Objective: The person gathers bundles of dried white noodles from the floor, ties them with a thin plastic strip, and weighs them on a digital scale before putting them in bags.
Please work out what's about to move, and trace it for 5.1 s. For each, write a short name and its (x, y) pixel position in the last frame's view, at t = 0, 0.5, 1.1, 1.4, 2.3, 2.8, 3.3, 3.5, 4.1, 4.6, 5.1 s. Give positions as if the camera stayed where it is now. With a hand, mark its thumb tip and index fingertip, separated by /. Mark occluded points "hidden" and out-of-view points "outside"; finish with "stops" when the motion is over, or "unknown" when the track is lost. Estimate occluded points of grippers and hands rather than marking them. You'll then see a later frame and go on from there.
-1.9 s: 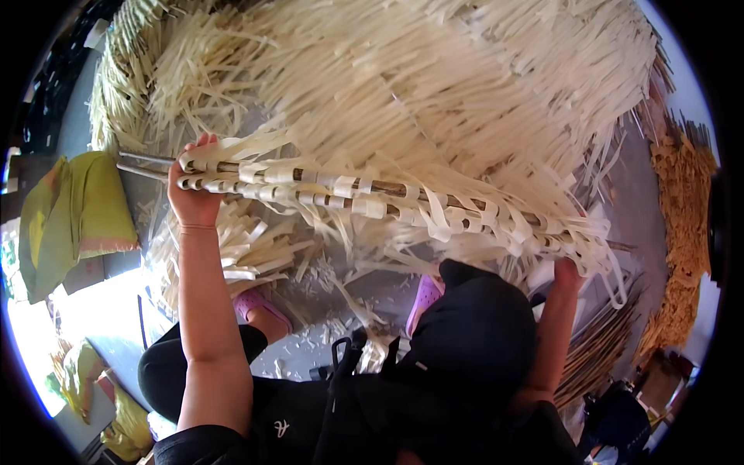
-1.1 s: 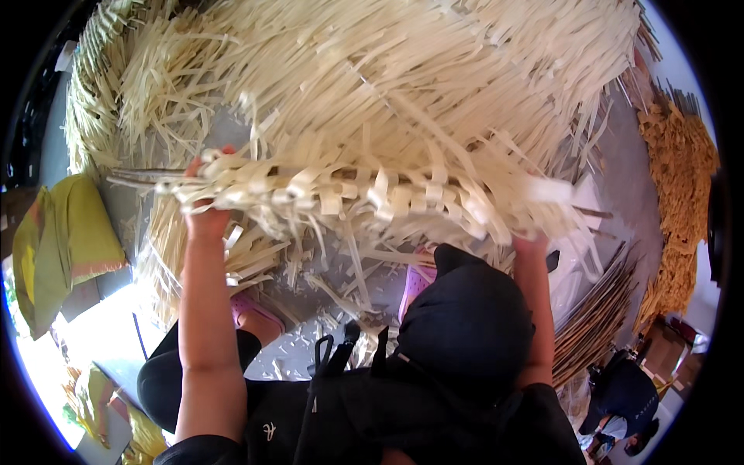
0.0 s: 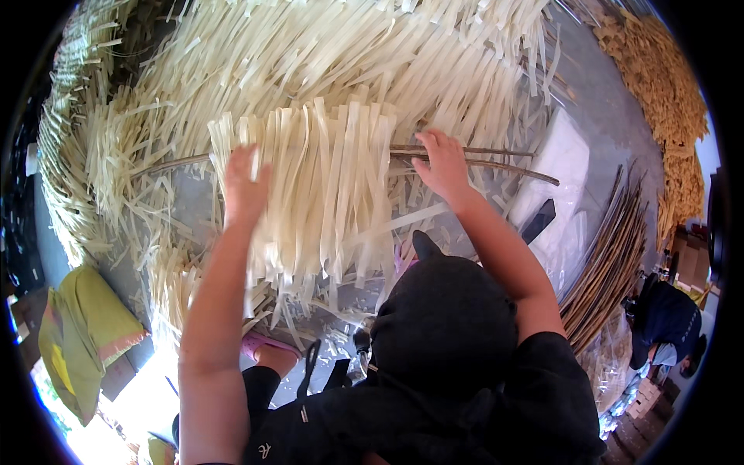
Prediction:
long bamboo stick: (398, 156) (426, 196) (560, 276) (596, 278) (582, 311) hidden hidden hidden hidden hidden hidden
long bamboo stick: (398, 148) (440, 147) (440, 147) (440, 147) (440, 147) (413, 148) (421, 173) (453, 183) (570, 268) (630, 274) hidden
large bunch of dried white noodles: (316, 186) (301, 191) (297, 193) (307, 183) (295, 201) (295, 201) (293, 197) (296, 192) (294, 193) (318, 186) (318, 186)
left hand: (273, 166)/(260, 145) (379, 193)/(384, 184) (320, 199)/(322, 194) (322, 196)/(326, 189) (266, 282)/(261, 260) (369, 274)/(376, 248) (397, 188)/(399, 168) (374, 182)/(378, 166) (328, 179)/(330, 177) (297, 231)/(303, 216) (212, 254)/(209, 242)
right hand: (417, 156)/(422, 142) (492, 230)/(507, 229) (586, 300)/(597, 295) (655, 346)/(664, 349) (557, 332)/(564, 330) (431, 172)/(431, 147) (428, 186)/(436, 178) (478, 205)/(488, 198) (667, 346)/(662, 358) (600, 348)/(601, 347) (615, 330)/(621, 323)

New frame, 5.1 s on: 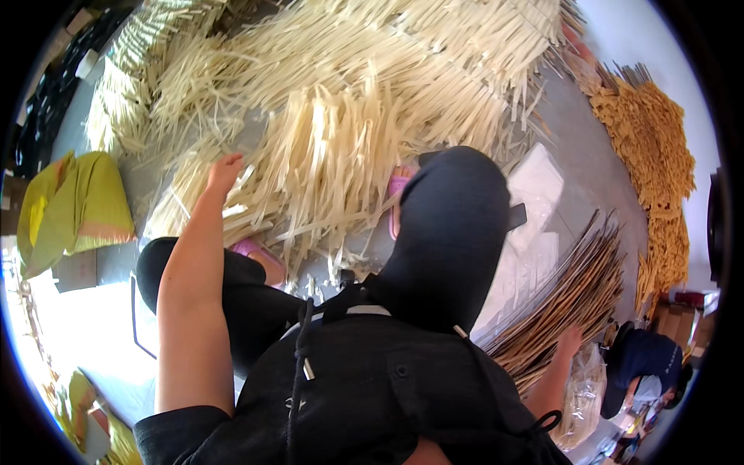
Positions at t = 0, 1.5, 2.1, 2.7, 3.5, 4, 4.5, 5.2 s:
large bunch of dried white noodles: (325, 169) (321, 158) (321, 199) stops
bundle of dried white noodles: hidden (292, 149) (302, 147) (294, 138) (271, 104) (357, 134) (382, 143) (383, 139)
left hand: (241, 160)/(241, 155) (283, 138)/(258, 140) (298, 144)/(284, 148) (304, 144)/(276, 132) (282, 110)/(270, 80) (349, 124)/(353, 110) (395, 161)/(357, 116) (403, 164)/(363, 100)
right hand: (571, 327)/(577, 325) (325, 144)/(329, 145) (294, 139)/(318, 144) (291, 124)/(297, 126) (253, 80)/(263, 74) (361, 109)/(382, 130) (412, 27)/(412, 31) (373, 29)/(374, 43)

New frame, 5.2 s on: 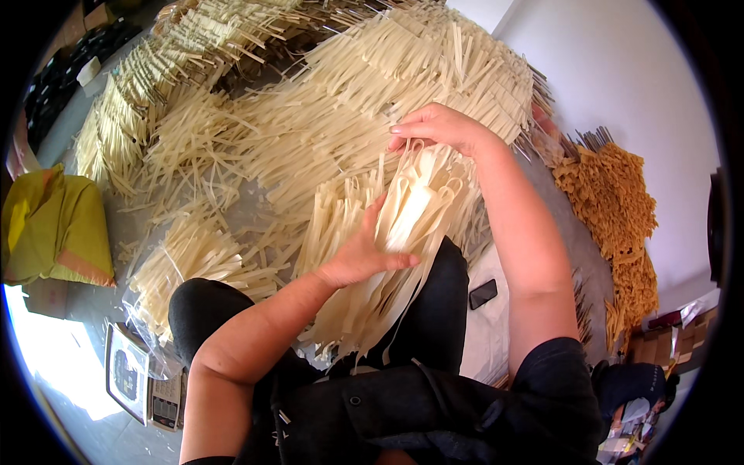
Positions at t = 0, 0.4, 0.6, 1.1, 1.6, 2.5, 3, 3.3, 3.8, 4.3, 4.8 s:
bundle of dried white noodles: (398, 238) (372, 249) (382, 255) (197, 169) (187, 237) (209, 274) (194, 280) (185, 279) (172, 285) hidden hidden
clear plastic bag of noodles: (188, 265) (188, 265) (188, 265) (188, 265) (188, 265) (161, 280) (170, 283) (170, 289) (167, 293) (193, 295) (187, 285)
left hand: (415, 261)/(377, 197) (400, 253)/(368, 202) (416, 246)/(379, 194) (208, 174)/(215, 148) (215, 263)/(214, 250) (153, 275)/(155, 273) (165, 281)/(164, 279) (177, 278)/(173, 273) (177, 277)/(172, 271) (123, 316)/(137, 325) (180, 274)/(167, 260)
right hand: (395, 137)/(393, 148) (466, 130)/(471, 121) (403, 259)/(403, 218) (188, 203)/(182, 147) (201, 248)/(182, 219) (233, 265)/(197, 258) (191, 279)/(169, 279) (184, 266)/(163, 265) (174, 285)/(161, 284) (200, 216)/(207, 199) (224, 220)/(234, 220)

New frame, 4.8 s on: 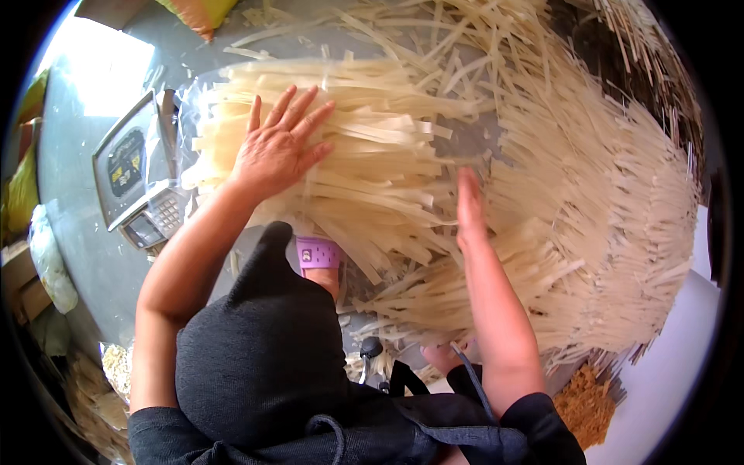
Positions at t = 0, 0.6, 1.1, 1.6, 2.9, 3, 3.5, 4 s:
bundle of dried white noodles: hidden hidden hidden hidden (476, 260) (474, 262) (472, 248) (471, 235)
clear plastic bag of noodles: (314, 151) (309, 143) (307, 146) (293, 154) (344, 132) (339, 131) (342, 130) (344, 127)
left hand: (325, 141)/(324, 99) (315, 224)/(297, 230) (300, 214)/(288, 222) (293, 232)/(290, 242) (350, 218)/(349, 229) (345, 209)/(346, 220) (332, 167)/(337, 175) (328, 166)/(333, 171)
right hand: (458, 153)/(453, 149) (386, 254)/(412, 213) (391, 233)/(399, 193) (386, 264)/(405, 225) (474, 239)/(502, 267) (465, 243)/(502, 251) (465, 227)/(508, 233) (464, 208)/(510, 222)

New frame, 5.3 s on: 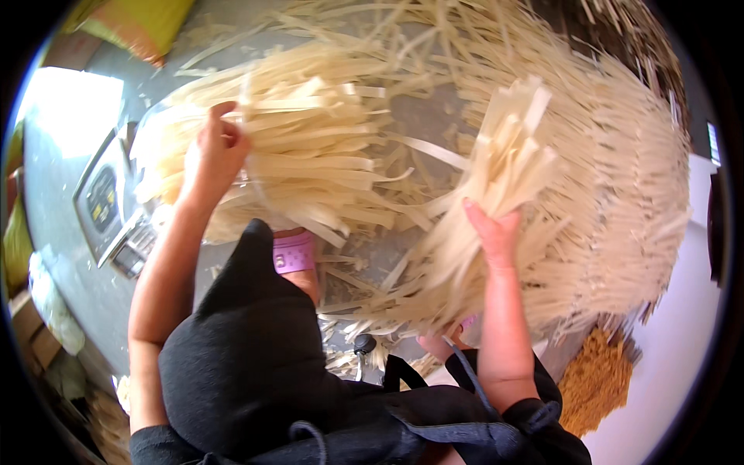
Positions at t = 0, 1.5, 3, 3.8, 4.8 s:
large bunch of dried white noodles: (491, 265) (491, 265) (491, 265) (491, 265) (470, 273)
bundle of dried white noodles: (479, 207) (318, 136) (256, 156) hidden hidden
clear plastic bag of noodles: (262, 145) (228, 162) (240, 162) (252, 139) (277, 134)
left hand: (241, 136)/(236, 109) (236, 179)/(237, 145) (141, 141)/(161, 146) (226, 133)/(221, 98) (255, 147)/(236, 105)
right hand: (467, 203)/(491, 173) (309, 128)/(257, 105) (351, 148)/(315, 121) (277, 150)/(257, 127) (454, 258)/(461, 265)

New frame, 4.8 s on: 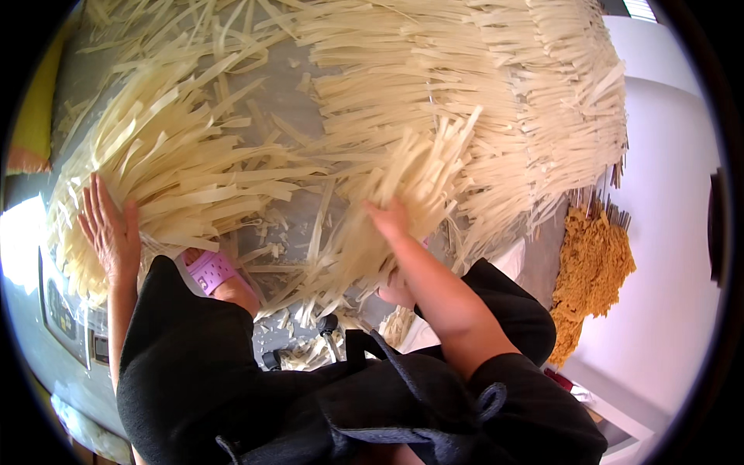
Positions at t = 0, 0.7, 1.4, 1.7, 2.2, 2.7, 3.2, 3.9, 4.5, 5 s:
large bunch of dried white noodles: (395, 209) (397, 202) (404, 199) (426, 186) (430, 184) (430, 184) (430, 184) hidden hidden hidden
bundle of dried white noodles: hidden hidden (368, 198) (375, 200) (369, 202) (372, 209) (498, 276) (531, 386) (500, 387) (506, 392)
left hand: (127, 200)/(97, 177) (344, 257)/(332, 238) (369, 193)/(338, 156) (375, 195)/(343, 175) (361, 189)/(348, 175) (399, 207)/(353, 173) (531, 222)/(489, 136) (559, 357)/(549, 270) (531, 359)/(524, 307) (537, 370)/(519, 290)
right hand: (370, 201)/(384, 205) (392, 209)/(393, 215) (407, 180)/(419, 178) (370, 194)/(387, 179) (367, 187)/(393, 176) (356, 208)/(377, 165) (467, 263)/(510, 182) unknown

